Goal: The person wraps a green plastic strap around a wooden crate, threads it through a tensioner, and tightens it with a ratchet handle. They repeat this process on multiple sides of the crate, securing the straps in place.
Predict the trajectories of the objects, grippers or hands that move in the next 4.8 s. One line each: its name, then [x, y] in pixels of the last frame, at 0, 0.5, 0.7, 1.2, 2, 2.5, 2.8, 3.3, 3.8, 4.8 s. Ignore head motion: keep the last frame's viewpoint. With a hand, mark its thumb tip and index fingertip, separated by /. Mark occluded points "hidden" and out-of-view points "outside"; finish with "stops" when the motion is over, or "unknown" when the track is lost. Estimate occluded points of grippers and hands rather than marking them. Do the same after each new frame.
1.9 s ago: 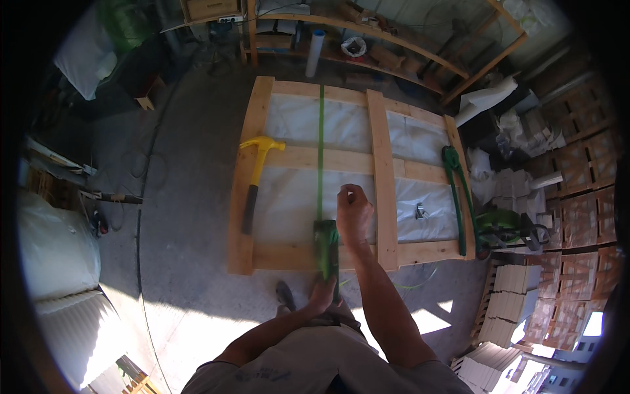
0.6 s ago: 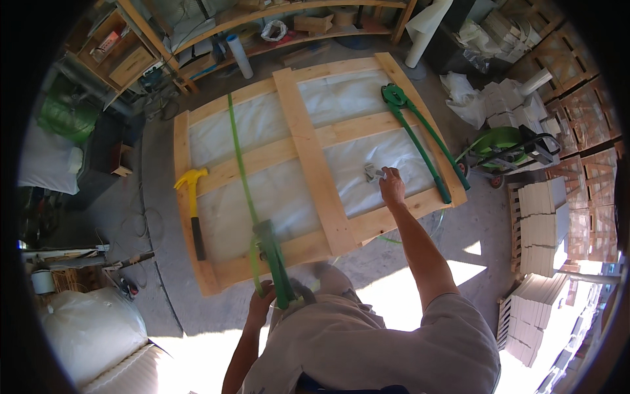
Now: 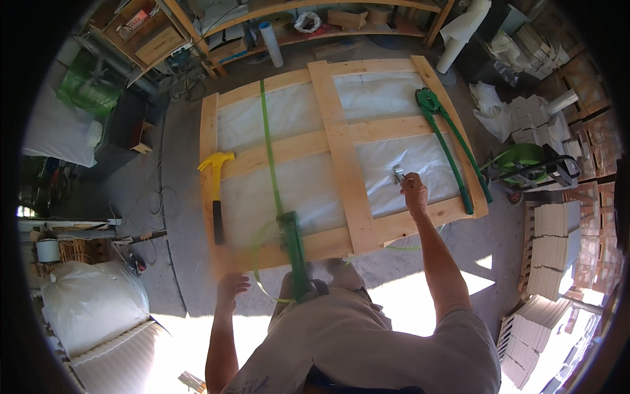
long-handled green strap crimper: [438, 118] [438, 118] [438, 118] [438, 118] [438, 118] [438, 118] [438, 118] [436, 122] [335, 132] [260, 194]
green plastic strap: [279, 205] [279, 209] [279, 207] [281, 209] [276, 198] [275, 197] [270, 218] stops
small metal strap seal: [401, 178] [299, 203] [295, 202] [291, 202] hidden hidden hidden hidden hidden hidden
left hand: [238, 273]/[243, 273] [277, 209]/[282, 211] [283, 208]/[290, 211] [287, 209]/[293, 212] [284, 208]/[289, 210] [277, 205]/[283, 210] [261, 207]/[266, 211] [230, 213]/[237, 213] [343, 199]/[346, 162] [173, 170]/[182, 192]
right hand: [402, 180]/[404, 180] [299, 197]/[299, 199] [294, 196]/[295, 197] [290, 196]/[289, 196] [286, 201]/[292, 200] [448, 190]/[456, 184] [460, 190]/[464, 186] [441, 174]/[441, 176] [411, 226]/[420, 230] [335, 116]/[334, 135]

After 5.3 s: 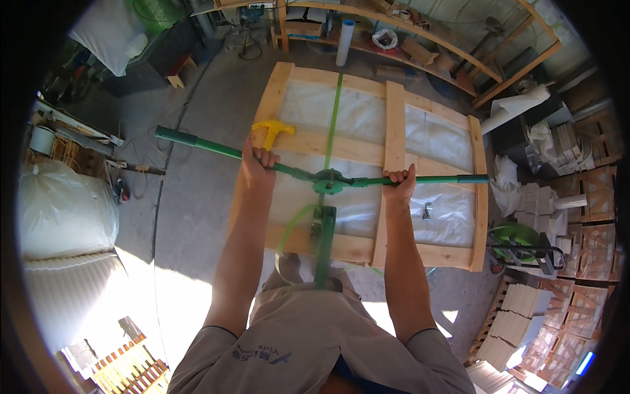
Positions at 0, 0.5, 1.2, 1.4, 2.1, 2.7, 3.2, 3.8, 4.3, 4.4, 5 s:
long-handled green strap crimper: [329, 181] [327, 185] [326, 187] [321, 189] [311, 187] [291, 164] [358, 160] [323, 162] [305, 166] [307, 170] [297, 166]
left hand: [247, 139]/[254, 158] [250, 146]/[258, 163] [147, 134]/[163, 136] [142, 129]/[161, 132] [152, 125]/[159, 144] [166, 147]/[161, 158] [231, 103]/[228, 131] [299, 87]/[277, 106] [174, 152]/[181, 152] [176, 172]/[179, 171] [194, 199]/[192, 195]
right hand: [415, 164]/[407, 176] [408, 171]/[401, 180] [484, 170]/[479, 177] [498, 164]/[492, 174] [520, 177]/[507, 180] [522, 194]/[515, 200] [496, 163]/[479, 167] [358, 99]/[370, 117] [462, 170]/[455, 175] [463, 170]/[456, 175] [413, 118]/[406, 133]

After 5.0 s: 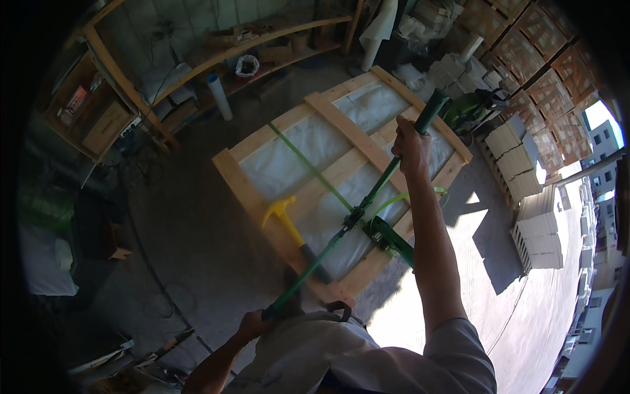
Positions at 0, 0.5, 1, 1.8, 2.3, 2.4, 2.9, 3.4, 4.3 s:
green strap tensioner: [388, 239] [388, 239] [388, 239] [397, 243] [379, 238] [379, 236] [380, 238] [383, 236] [401, 256]
long-handled green strap crimper: [354, 216] [341, 212] [311, 196] [328, 212] [325, 208] [325, 207] [323, 210] [324, 209] [329, 209]
left hand: [277, 320]/[268, 320] [271, 327]/[263, 328] [348, 297]/[349, 305] [372, 302]/[370, 310] [364, 291]/[364, 299] [364, 289]/[364, 297] [363, 281]/[364, 289] [358, 284]/[360, 294] [408, 280]/[405, 287]
right hand: [404, 119]/[406, 131] [388, 101]/[397, 122] [344, 241]/[346, 236] [420, 274]/[416, 275] [391, 262]/[395, 257] [391, 262]/[395, 259] [393, 261]/[400, 257] [402, 258]/[405, 258] [403, 301]/[397, 298]

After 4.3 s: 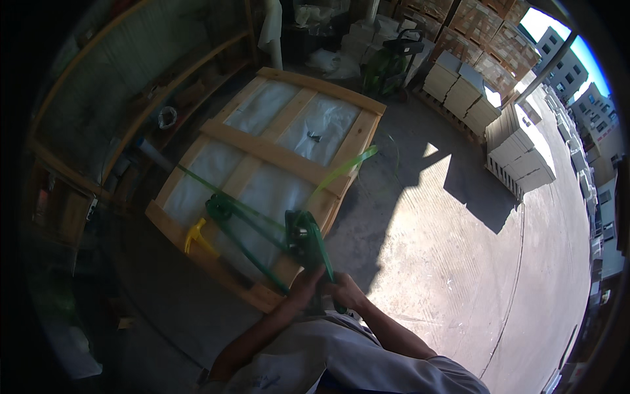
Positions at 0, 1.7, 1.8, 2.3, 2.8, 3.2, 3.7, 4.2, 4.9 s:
green strap tensioner: [307, 241] [302, 247] [309, 246] [333, 213] [305, 181] [289, 193] stops
green plastic strap: [340, 171] [315, 272] [405, 217] [363, 211] [379, 261] [347, 254] [323, 274] [277, 301] [238, 349]
left hand: [320, 264]/[327, 271] [297, 279]/[291, 282] [299, 280]/[294, 284] [331, 248]/[326, 256] [312, 195]/[308, 207] [335, 240]/[342, 242] [311, 275]/[317, 271] [269, 317]/[279, 324] [240, 377]/[247, 374]
right hand: [324, 287]/[322, 286] [318, 292]/[320, 290] [314, 282]/[316, 280] [363, 227]/[364, 230] [373, 275]/[366, 284] [341, 272]/[335, 280] [325, 291]/[323, 274] [270, 302]/[275, 301] [213, 338]/[227, 348]

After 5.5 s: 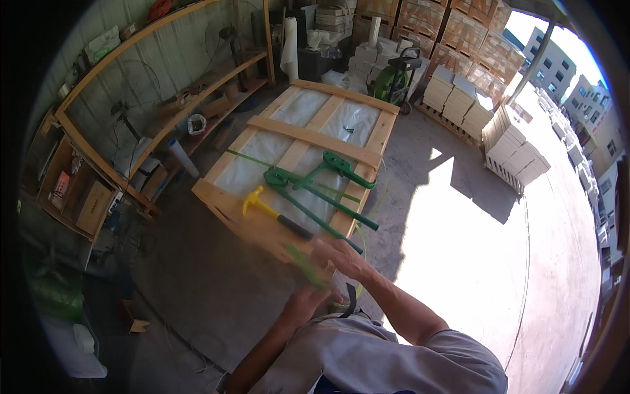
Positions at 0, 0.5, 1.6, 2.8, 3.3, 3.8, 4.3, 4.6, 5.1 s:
green plastic strap: [307, 266] [306, 255] [365, 200] [204, 224] [141, 201] [129, 196] [141, 172] [180, 122] [154, 136]
left hand: [325, 287]/[334, 285] [284, 228]/[288, 224] [164, 264]/[170, 257] [209, 231]/[222, 225] [104, 212]/[115, 214] [88, 209]/[96, 202] [76, 204]/[80, 203] [88, 216]/[90, 211] [126, 153]/[137, 152]
right hand: [318, 247]/[318, 263] [342, 280]/[342, 280] [480, 124]/[481, 119] [231, 199]/[234, 200] [168, 193]/[169, 187] [169, 193]/[177, 196] [204, 152]/[208, 150] [204, 120]/[212, 127] [166, 134]/[172, 142]

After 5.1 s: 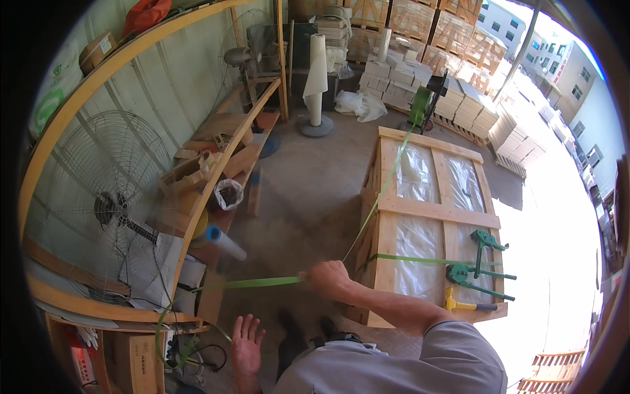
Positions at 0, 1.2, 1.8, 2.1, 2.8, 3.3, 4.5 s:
green plastic strap: [266, 282] [234, 179] [249, 242] [201, 245] [243, 286] [266, 261] [394, 118]
left hand: [230, 338]/[236, 316] [150, 245]/[160, 252] [197, 247]/[208, 248] [180, 253]/[192, 252] [235, 295]/[240, 292] [276, 255]/[282, 254] [288, 218]/[287, 222]
right hand: [303, 275]/[319, 284] [267, 173]/[273, 174] [269, 233]/[275, 234] [231, 248]/[237, 249] [247, 270]/[262, 269] [271, 264]/[278, 266] [399, 97]/[395, 94]

